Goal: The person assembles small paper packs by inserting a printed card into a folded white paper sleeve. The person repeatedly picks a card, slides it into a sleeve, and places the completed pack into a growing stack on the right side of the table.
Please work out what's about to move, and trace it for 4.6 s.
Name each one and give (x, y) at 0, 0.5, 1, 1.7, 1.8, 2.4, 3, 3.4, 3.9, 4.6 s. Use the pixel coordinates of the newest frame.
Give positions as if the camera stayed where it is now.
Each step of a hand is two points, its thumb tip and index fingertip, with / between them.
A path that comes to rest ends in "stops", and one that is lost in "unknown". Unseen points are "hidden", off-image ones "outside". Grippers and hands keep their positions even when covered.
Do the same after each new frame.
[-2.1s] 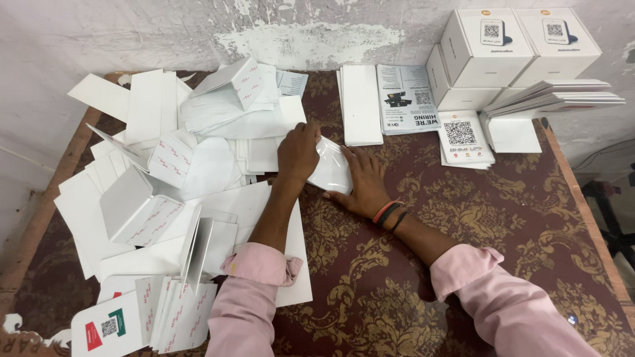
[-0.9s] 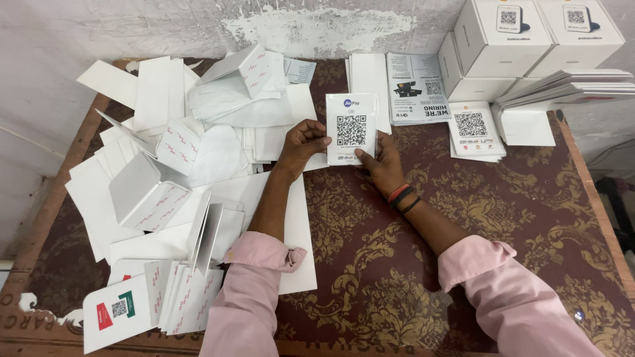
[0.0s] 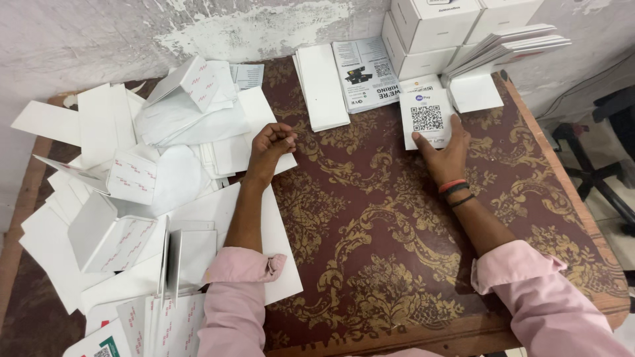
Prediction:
JioPay QR code card: (427, 118) (428, 109) (406, 126) (384, 139) (384, 138) (371, 145) stops
long white paper sleeve: (258, 114) (258, 114) (258, 114) (258, 114) (258, 114) (261, 118) (266, 121) (270, 126) (271, 125) (281, 133)
left hand: (292, 138)/(291, 130) (292, 139)/(291, 131) (293, 139)/(293, 131) (299, 147)/(299, 142) (296, 146)/(297, 142) (288, 150)/(268, 130) (287, 159)/(272, 129) (280, 147)/(260, 128) (279, 148)/(255, 125) (268, 138)/(248, 123)
right hand: (416, 137)/(456, 115) (421, 134)/(459, 104) (422, 146)/(433, 124) (379, 164)/(407, 140) (380, 162)/(405, 138) (344, 189)/(342, 170) (309, 174)/(313, 157) (281, 179)/(287, 149) (279, 186)/(288, 156) (275, 182)/(293, 154)

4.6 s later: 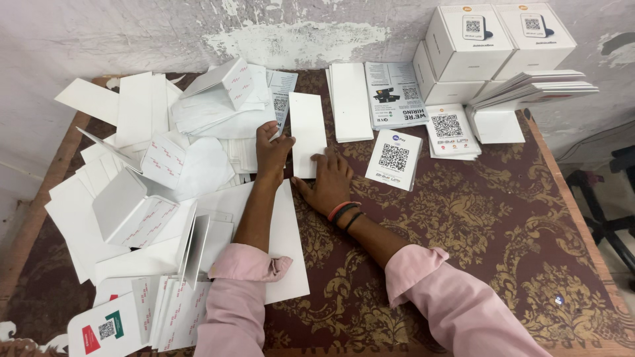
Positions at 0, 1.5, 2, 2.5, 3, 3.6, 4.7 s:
long white paper sleeve: (309, 135) (348, 103) stops
long white paper sleeve: (246, 154) (246, 154) (246, 154) (246, 154) (246, 154) (255, 151) (320, 114)
left hand: (294, 139)/(277, 123) (313, 144)/(310, 131) (315, 148)/(315, 137) (317, 149)/(317, 139) (295, 146)/(292, 135) (291, 152)/(279, 128) (322, 154)/(312, 115)
right hand: (296, 181)/(317, 157) (330, 145)/(363, 122) (329, 138)/(361, 114) (332, 138)/(362, 116) (332, 132)/(338, 116) (322, 142)/(321, 134) (322, 138)/(319, 137)

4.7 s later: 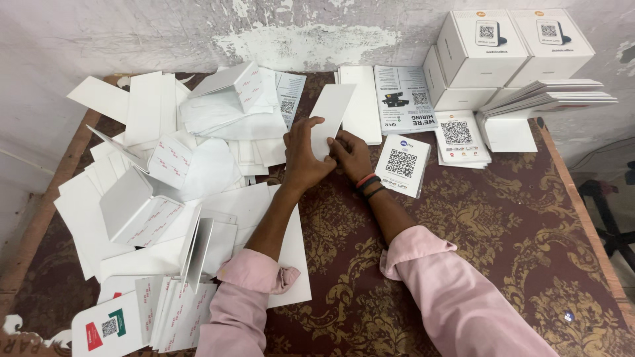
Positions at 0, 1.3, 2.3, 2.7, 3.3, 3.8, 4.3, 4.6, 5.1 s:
long white paper sleeve: (328, 120) (315, 113) (309, 94) (324, 99) (354, 108) (359, 104) stops
left hand: (330, 157)/(321, 119) (301, 144)/(299, 135) (307, 144)/(304, 135) (312, 139)/(309, 127) (334, 156)/(333, 133) (338, 161)/(341, 139) stops
right hand: (331, 141)/(327, 140) (332, 144)/(335, 135) (338, 143)/(340, 132) (345, 142)/(341, 136) (369, 133)/(363, 129) (378, 127)/(377, 121) (371, 127)/(382, 119) (355, 138)/(382, 120) (358, 142)/(378, 125)

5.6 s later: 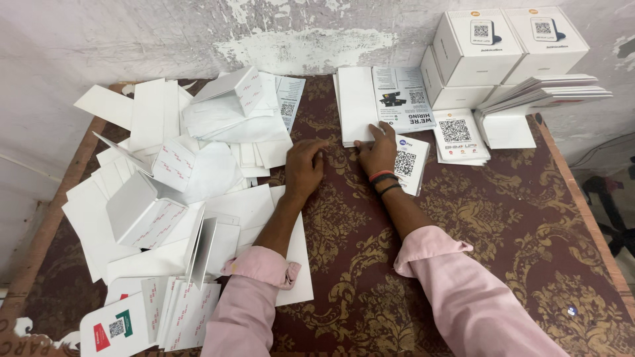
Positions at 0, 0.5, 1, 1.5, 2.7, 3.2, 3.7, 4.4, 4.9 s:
creased white paper sleeve: (274, 151) (274, 145) (275, 140) (295, 136) (330, 117) (315, 136) (317, 132) (327, 123) (330, 126)
white paper sleeve: hidden hidden hidden hidden (293, 134) (283, 119) (284, 116) (295, 117) (297, 112)
left hand: (320, 153)/(325, 141) (304, 153)/(295, 139) (305, 152)/(292, 132) (302, 148)/(290, 132) (300, 148)/(274, 127) (299, 146)/(274, 129) (293, 141)/(273, 135) (296, 137)/(294, 129) (315, 146)/(307, 132)
right hand: (358, 142)/(372, 125) (341, 151)/(335, 142) (335, 160)/(329, 150) (335, 158)/(330, 149) (346, 138)/(348, 126) (338, 149)/(338, 137) (340, 148)/(338, 137) (348, 139)/(345, 132) (350, 138)/(349, 127)

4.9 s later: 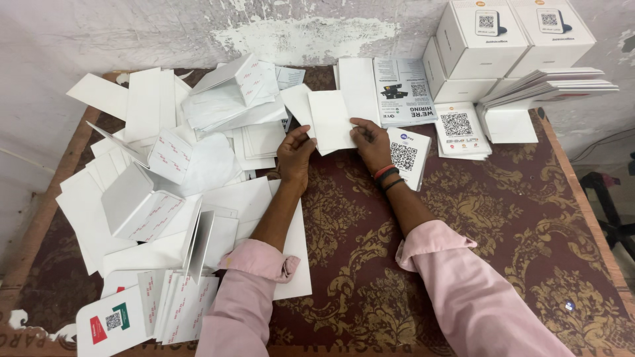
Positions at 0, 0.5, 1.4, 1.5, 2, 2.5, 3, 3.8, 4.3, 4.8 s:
creased white paper sleeve: (331, 121) (336, 98) (327, 108) (327, 108) (309, 87) (356, 60) (360, 93) stops
right hand: (352, 133)/(351, 122) (349, 133)/(350, 121) (341, 143)/(344, 138) (340, 142)/(345, 139) (339, 139)/(341, 139) (369, 120)/(365, 118) (375, 120)/(372, 123) (379, 121)/(374, 120) (375, 122)/(374, 118) (374, 123)/(380, 112)

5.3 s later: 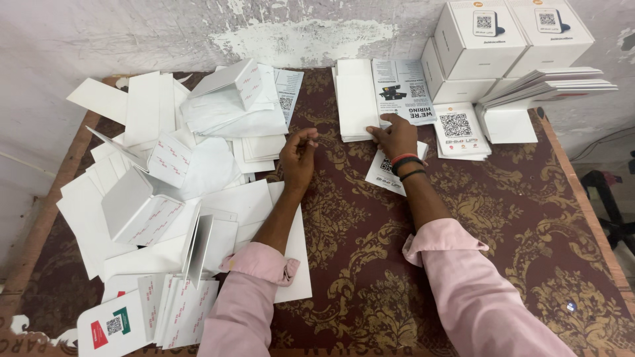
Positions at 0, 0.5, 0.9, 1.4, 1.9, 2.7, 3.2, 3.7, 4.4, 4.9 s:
JioPay QR code card: (395, 165) (396, 164) (404, 159) (409, 158) stops
bunch of long white paper sleeves: (262, 147) (262, 147) (262, 147) (262, 147) (260, 139) (280, 131) (296, 126) (353, 107) (356, 103) (335, 126)
white paper sleeve: hidden hidden hidden hidden hidden hidden hidden (274, 155) (265, 150) (254, 148)
left hand: (313, 141)/(314, 130) (311, 141)/(313, 131) (312, 141)/(314, 130) (299, 142)/(301, 133) (287, 146)/(274, 124) (289, 137)/(274, 112) (311, 119)/(298, 119) (369, 159)/(364, 150) (297, 149)/(291, 137) (291, 155)/(281, 133)
right hand: (370, 130)/(382, 119) (379, 157)/(400, 136) (391, 164)/(393, 136) (374, 145)/(378, 131) (316, 178)/(311, 173) (317, 174)/(312, 169) (328, 152)/(318, 157) (365, 122)/(363, 106) (361, 128)/(367, 108) (345, 142)/(347, 123)

